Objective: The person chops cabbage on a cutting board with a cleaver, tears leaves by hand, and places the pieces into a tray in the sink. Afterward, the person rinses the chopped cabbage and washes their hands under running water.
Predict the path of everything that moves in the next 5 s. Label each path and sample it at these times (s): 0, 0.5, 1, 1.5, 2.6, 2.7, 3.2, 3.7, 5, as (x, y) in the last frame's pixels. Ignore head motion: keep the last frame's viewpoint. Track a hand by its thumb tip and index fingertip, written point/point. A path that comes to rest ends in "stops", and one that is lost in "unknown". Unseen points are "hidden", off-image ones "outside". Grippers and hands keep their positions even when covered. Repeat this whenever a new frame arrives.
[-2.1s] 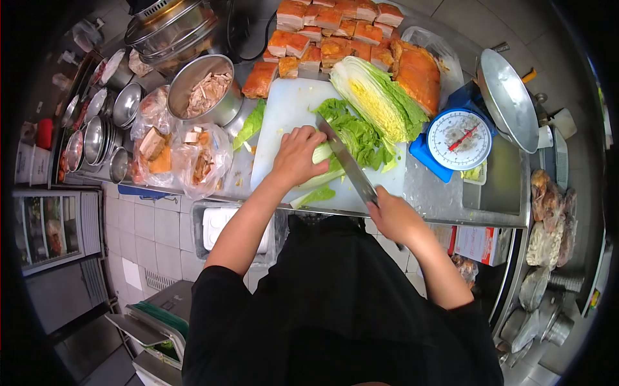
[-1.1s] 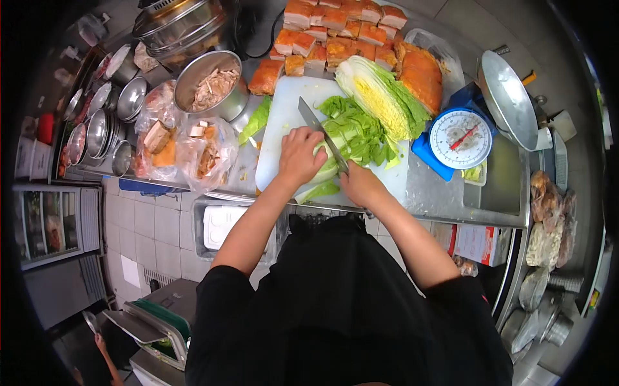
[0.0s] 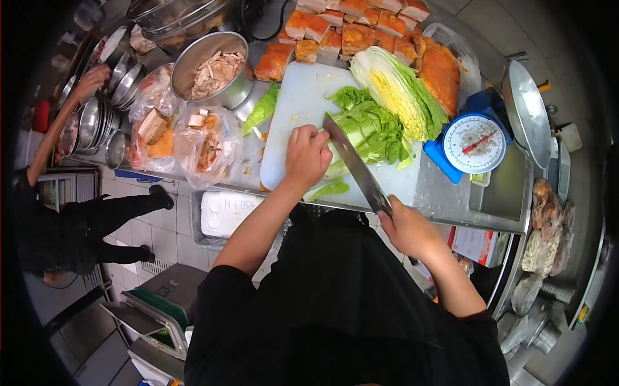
steel cleaver: (358, 169) (335, 129) (345, 176) (315, 135) (342, 184) (346, 184) (336, 172) (332, 171) (351, 170)
left hand: (324, 145)/(327, 135) (312, 150)/(311, 140) (317, 168)/(312, 148) (316, 167)/(312, 148) (276, 143)/(273, 131) (276, 138)/(274, 129) (281, 131)/(283, 124) (282, 131)/(285, 125) (280, 145)/(272, 135)
right hand: (380, 209)/(388, 205) (359, 169)/(361, 169) (369, 223)/(378, 221) (334, 173)/(339, 173) (376, 223)/(383, 222) (378, 222)/(385, 221) (371, 201)/(377, 199) (367, 202)/(376, 201) (383, 211)/(389, 206)

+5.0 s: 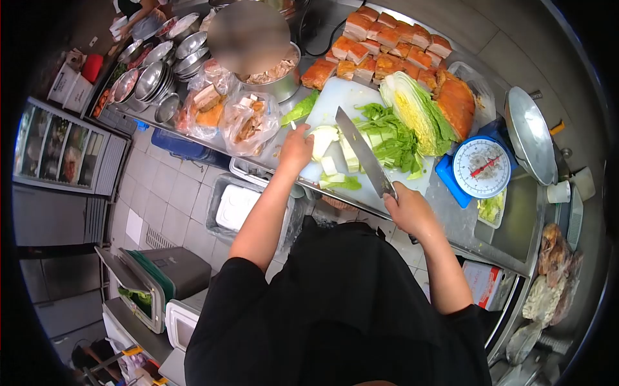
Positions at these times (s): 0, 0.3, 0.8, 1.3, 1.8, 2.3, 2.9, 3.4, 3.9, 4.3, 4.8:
steel cleaver: (365, 156) (359, 170) (353, 172) (362, 158) (405, 169) (438, 215) (450, 211) stops
small cabbage core piece: hidden hidden hidden hidden hidden hidden (319, 128) (287, 250) (225, 304) hidden hidden
left hand: (311, 135)/(306, 126) (324, 146)/(314, 133) (323, 149)/(314, 134) (319, 149)/(313, 127) (339, 156)/(337, 138) (336, 144)/(337, 130) (324, 131)/(321, 119) (291, 248)/(285, 244) (225, 304)/(223, 302) (130, 308)/(133, 311) (266, 252)/(258, 231)
right hand: (387, 195)/(393, 195) (384, 200)/(392, 203) (374, 199)/(382, 199) (383, 187)/(387, 193) (415, 204)/(414, 212) (437, 253)/(444, 245) (470, 240)/(467, 226) (454, 208)/(454, 199) (285, 252)/(282, 248) (287, 261)/(289, 260) (350, 234)/(353, 224)

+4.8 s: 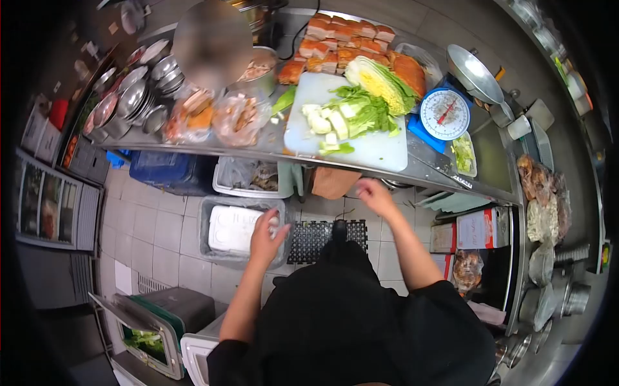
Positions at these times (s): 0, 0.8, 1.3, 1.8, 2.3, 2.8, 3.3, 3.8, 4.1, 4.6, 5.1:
chopped napa cabbage: (350, 116) (351, 110) (342, 100) (376, 73) (483, 148) (485, 139) (465, 137) (459, 137) (460, 134) (458, 145) (458, 145)
left hand: (285, 226)/(272, 208) (355, 118)/(342, 93) (351, 99)/(338, 80) (399, 82)/(380, 53) (500, 159)/(496, 135) (497, 141)/(491, 130) (475, 134)/(464, 125) (469, 135)/(462, 128) (466, 132)/(460, 126) (461, 140)/(454, 136) (474, 167)/(468, 169)
right hand: (357, 189)/(357, 182) (353, 99)/(368, 91) (355, 80)/(352, 84) (402, 60)/(398, 57) (504, 142)/(495, 138) (497, 136)/(489, 135) (472, 140)/(471, 140) (467, 142)/(464, 142) (471, 142)/(472, 138) (473, 166)/(470, 166) (458, 197)/(455, 198)

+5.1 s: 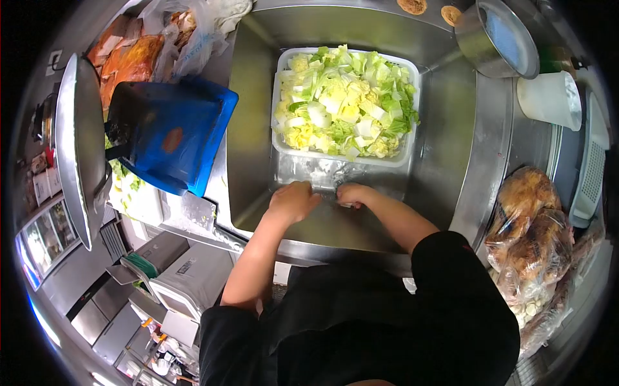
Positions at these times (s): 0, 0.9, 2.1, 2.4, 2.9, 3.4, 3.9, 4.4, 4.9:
handful of cabbage scraps: (126, 172) (126, 172) (126, 172) (126, 174) (126, 174) (130, 180) (131, 166) (114, 171) (122, 172)
left hand: (316, 195)/(306, 193) (221, 266)/(222, 264) (107, 211)/(104, 206) (99, 190)/(98, 184) (92, 173)/(94, 169) (109, 203)/(101, 183) (117, 184)/(106, 169) (97, 180)/(98, 170) (91, 189)/(86, 174)
right hand: (339, 203)/(343, 199) (343, 179)/(341, 167) (103, 180)/(99, 170) (102, 149)/(99, 139) (105, 181)/(103, 174) (107, 177)/(106, 168) (107, 179)/(105, 170) (93, 179)/(95, 168) (109, 167)/(107, 161)

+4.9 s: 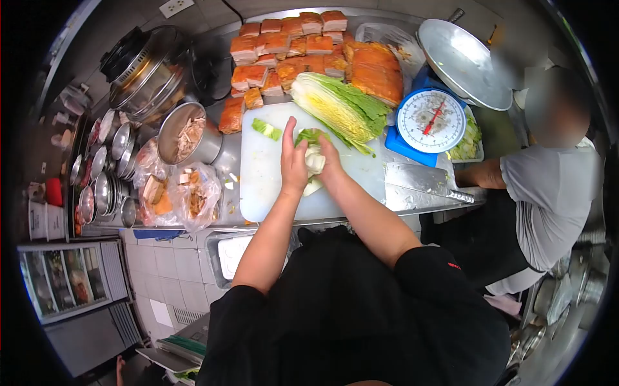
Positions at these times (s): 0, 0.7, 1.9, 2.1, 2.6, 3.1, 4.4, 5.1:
handful of cabbage scraps: (312, 154) (360, 166) (416, 203) (432, 199) (451, 189) (453, 190) (457, 185) (473, 150)
small bunch of cabbage bits: hidden hidden (331, 197) (353, 202) (369, 197) (361, 198) (371, 194) (356, 203)
left hand: (300, 139)/(291, 118) (325, 180)/(320, 168) (334, 180)/(340, 178) (354, 186)/(359, 184) (369, 181)/(373, 178) (361, 182)/(366, 179) (370, 177)/(374, 175) (354, 187)/(357, 185)
right hand: (317, 132)/(311, 126) (373, 141)/(360, 137) (439, 190)/(431, 177) (457, 184)/(448, 173) (473, 172)/(465, 162) (476, 174)/(463, 164) (480, 170)/(469, 159) (491, 143)/(482, 136)

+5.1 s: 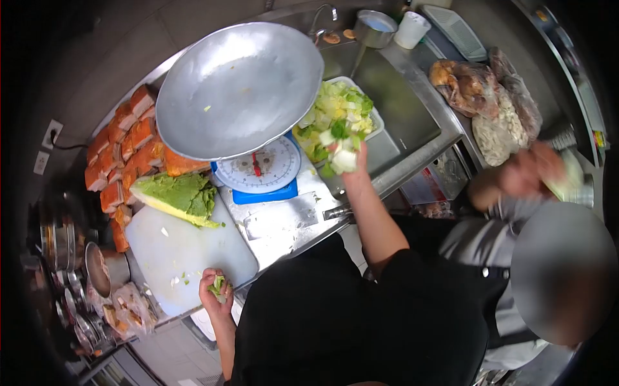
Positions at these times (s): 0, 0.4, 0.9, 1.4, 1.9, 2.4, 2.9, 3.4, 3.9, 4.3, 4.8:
steel cleaver: (288, 218) (288, 218) (288, 218) (288, 218) (288, 218) (275, 228) (282, 221) (266, 245) (214, 253) (220, 249) (196, 253)
napa cabbage wedge: (178, 198) (178, 198) (178, 198) (178, 198) (178, 198) (178, 198) (178, 193) (185, 208) (183, 268) (183, 269) (188, 256)
handful of cabbage scraps: (340, 148) (320, 130) (322, 138) (322, 138) hidden hidden hidden hidden hidden hidden hidden
small bunch of cabbage bits: (218, 288) (218, 292) (306, 190) hidden hidden hidden hidden hidden hidden hidden hidden
left hand: (209, 275)/(211, 271) (209, 279)/(210, 275) (309, 190)/(306, 183) (317, 220)/(309, 209) (173, 261)/(151, 262) (207, 260)/(185, 248) (148, 214)/(138, 203) (153, 246)/(140, 222) (172, 308)/(152, 288) (195, 299)/(172, 254) (196, 264)/(170, 242)
right hand: (356, 131)/(341, 127) (326, 105)/(326, 105) (330, 158)/(313, 165) (328, 108)/(332, 106) (353, 134)/(353, 130) (331, 221)/(322, 212) (345, 240)/(338, 233) (322, 277)/(313, 268) (263, 268)/(265, 256) (267, 266)/(268, 250) (251, 273)/(250, 257)

